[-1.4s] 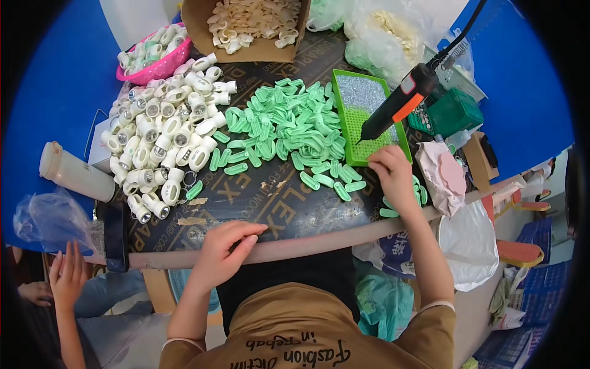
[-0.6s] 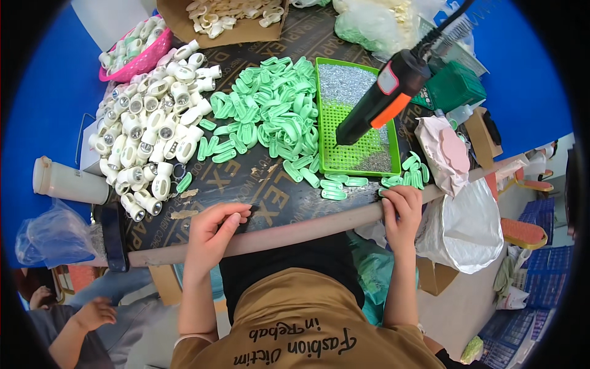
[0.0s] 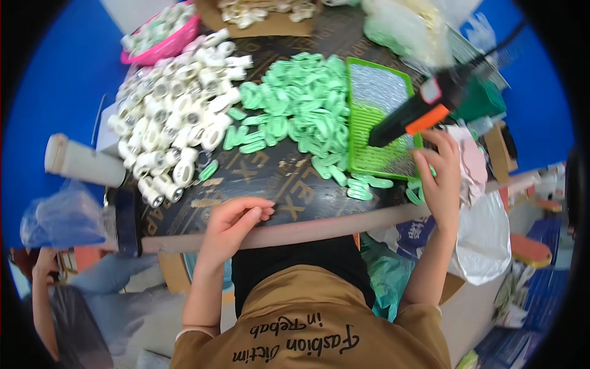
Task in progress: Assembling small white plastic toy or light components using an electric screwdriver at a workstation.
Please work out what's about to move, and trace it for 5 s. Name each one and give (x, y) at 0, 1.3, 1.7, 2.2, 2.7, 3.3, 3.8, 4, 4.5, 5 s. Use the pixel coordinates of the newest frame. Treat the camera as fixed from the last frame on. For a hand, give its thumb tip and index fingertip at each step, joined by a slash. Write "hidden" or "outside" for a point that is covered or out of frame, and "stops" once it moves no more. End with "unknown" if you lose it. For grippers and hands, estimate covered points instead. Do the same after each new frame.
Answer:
black and orange electric screwdriver: (421, 107) (421, 107) (421, 107) (421, 107) (420, 104) (447, 94) (354, 101) (361, 117) (282, 88) (286, 90)
white keychain flashlight: (215, 133) (223, 152) (267, 202) (295, 238) (311, 194) (308, 198) (287, 179) (265, 175) (238, 173) (237, 177)
left hand: (261, 210)/(273, 203) (215, 154)/(225, 138) (257, 212)/(278, 183) (302, 246)/(306, 219) (305, 179)/(322, 179) (318, 199)/(317, 177) (321, 203)/(297, 149) (308, 193)/(278, 155) (281, 176)/(243, 151) (280, 179)/(240, 153)
right hand: (422, 158)/(423, 152) (361, 221)/(357, 218) (343, 222)/(341, 216) (318, 241)/(318, 222) (403, 144)/(416, 81) (443, 110)/(432, 78) (319, 175)/(316, 114) (382, 99)/(373, 87) (366, 103)/(363, 91) (371, 124)/(366, 115)

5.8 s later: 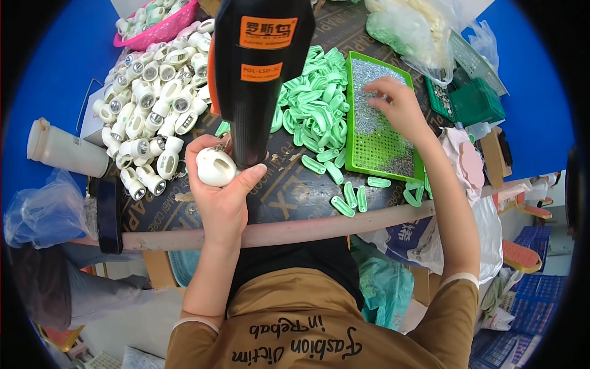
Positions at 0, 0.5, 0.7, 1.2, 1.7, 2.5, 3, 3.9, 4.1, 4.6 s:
black and orange electric screwdriver: (256, 69) (259, 75) (247, 73) (247, 70) (246, 79) (235, 71) (223, 75) (222, 74) (217, 73) (224, 74)
white keychain flashlight: (216, 167) (216, 169) (210, 170) (212, 168) (213, 171) (210, 169) stops
bunch of mint green plastic covers: (354, 196) (354, 196) (354, 196) (354, 196) (354, 196) (354, 196) (320, 124) hidden hidden hidden
left hand: (264, 170)/(218, 139) (261, 170)/(217, 141) (259, 170)/(213, 141) (260, 169)/(215, 139) (255, 170)/(213, 141) (254, 167)/(211, 139) stops
right hand: (373, 102)/(368, 92) (364, 111)/(362, 105) (363, 123)/(361, 117) (369, 130)/(364, 123) (361, 112)/(360, 107) (390, 193)/(394, 180) (308, 156)/(326, 134) (433, 175)/(436, 165) (428, 184)/(431, 179) (429, 170)/(437, 158)

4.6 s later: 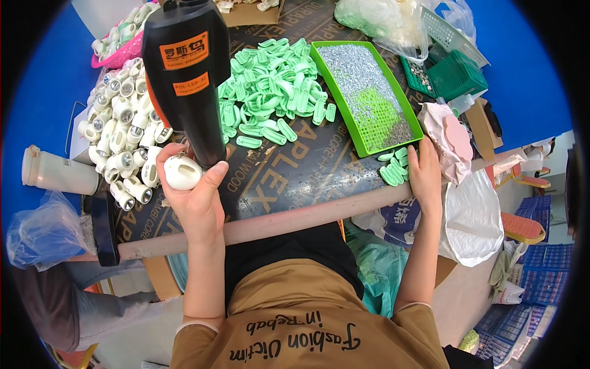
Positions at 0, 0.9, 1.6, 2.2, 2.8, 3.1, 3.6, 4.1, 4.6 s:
green screw tray: (365, 97) (365, 97) (364, 92) (365, 111) (371, 103) (381, 120) (374, 122) (368, 128) (368, 127)
black and orange electric screwdriver: (189, 80) (196, 85) (209, 82) (202, 86) (205, 86) (208, 84) (198, 87) (195, 89) (203, 89)
bunch of mint green plastic covers: (395, 167) (303, 159) (275, 135) hidden hidden hidden hidden hidden hidden
right hand: (413, 149)/(421, 136) (294, 183)/(306, 147) (359, 143)/(369, 145) (366, 173)/(375, 179) (370, 152)/(375, 155) (374, 171)/(380, 179) (358, 177)/(365, 184) (385, 100)/(387, 93) (357, 139)/(351, 125)

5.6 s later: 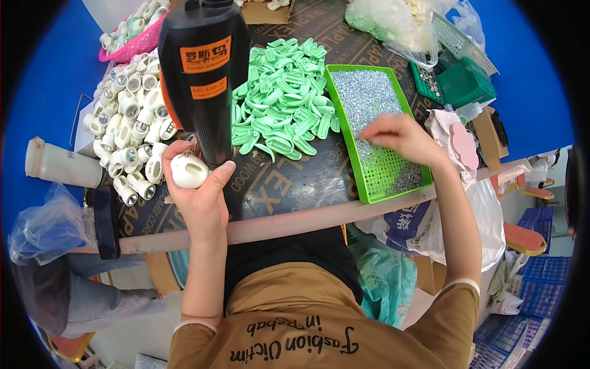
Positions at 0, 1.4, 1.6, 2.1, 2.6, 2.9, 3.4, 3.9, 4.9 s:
black and orange electric screwdriver: (206, 85) (201, 81) (196, 79) (200, 80) (195, 79) (196, 79) (200, 78) (204, 78) (241, 70)
right hand: (375, 142)/(367, 138) (379, 129)/(370, 131) (388, 149)/(384, 162) (387, 142)/(378, 148) (378, 153)/(374, 163) (374, 156)/(371, 166) (377, 155)/(376, 165) (386, 147)/(381, 155) (374, 131)/(366, 134)

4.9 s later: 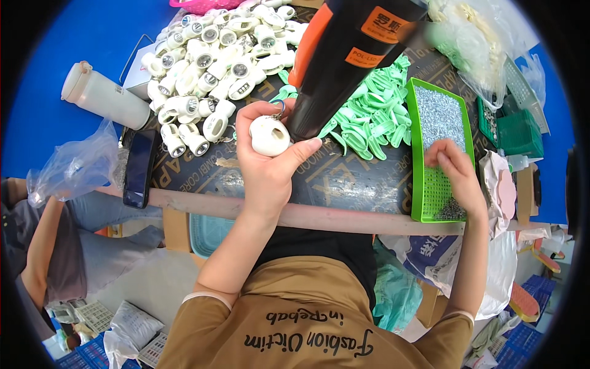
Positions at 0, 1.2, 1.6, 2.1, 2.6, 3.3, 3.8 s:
black and orange electric screwdriver: (348, 55) (343, 52) (332, 58) (328, 55) (341, 68) (526, 207) (532, 185)
white keychain flashlight: (269, 136) (265, 136) (263, 138) (265, 137) (271, 137) (324, 163) (334, 177)
left hand: (320, 145)/(276, 108) (317, 146)/(275, 109) (311, 146)/(269, 109) (312, 149)/(272, 109) (318, 149)/(279, 110) (344, 158)/(337, 150) (348, 165)/(353, 155)
right hand: (439, 155)/(431, 155) (446, 153)/(438, 157) (458, 133)/(449, 143) (447, 156)/(440, 165) (457, 118)/(447, 121) (499, 229)/(522, 141) (538, 173)/(545, 148)

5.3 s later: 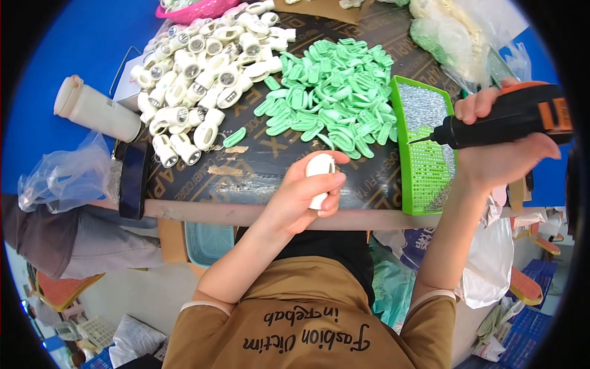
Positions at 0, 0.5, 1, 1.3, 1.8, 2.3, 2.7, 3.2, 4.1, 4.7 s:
black and orange electric screwdriver: (505, 118) (429, 57) (408, 58) (409, 68) (419, 80) (504, 128) (515, 130) (510, 121) (481, 109) (478, 108)
white keychain flashlight: (319, 180) (316, 180) (315, 181) (315, 183) (315, 185) (324, 163) (309, 159) stops
white keychain flashlight: (233, 92) (233, 92) (233, 92) (233, 92) (233, 92) (233, 92) (234, 87) (237, 79) (359, 176) (350, 185)
white keychain flashlight: (208, 130) (208, 130) (208, 130) (208, 130) (208, 130) (208, 130) (211, 134) (214, 139) (220, 135) (220, 135)
mint green oval plastic cover: (234, 137) (234, 137) (234, 137) (234, 137) (234, 137) (234, 137) (234, 137) (246, 168) (253, 177) (253, 177)
left hand: (339, 176)/(345, 159) (337, 177)/(345, 161) (337, 179)/(343, 165) (335, 181)/(339, 169) (335, 185)/(337, 171) (340, 187)/(331, 165) (245, 102)/(229, 89) (232, 67)/(240, 58) (356, 170)/(371, 169) (361, 187)/(365, 167)
right hand: (559, 165)/(505, 75) (556, 139)/(394, 12) (549, 124)/(356, 14) (453, 103)/(348, 60) (487, 136)/(336, 89) (530, 130)/(490, 88) (553, 150)/(508, 94) (541, 132)/(498, 92) (501, 108)/(464, 86) (496, 103)/(459, 85)

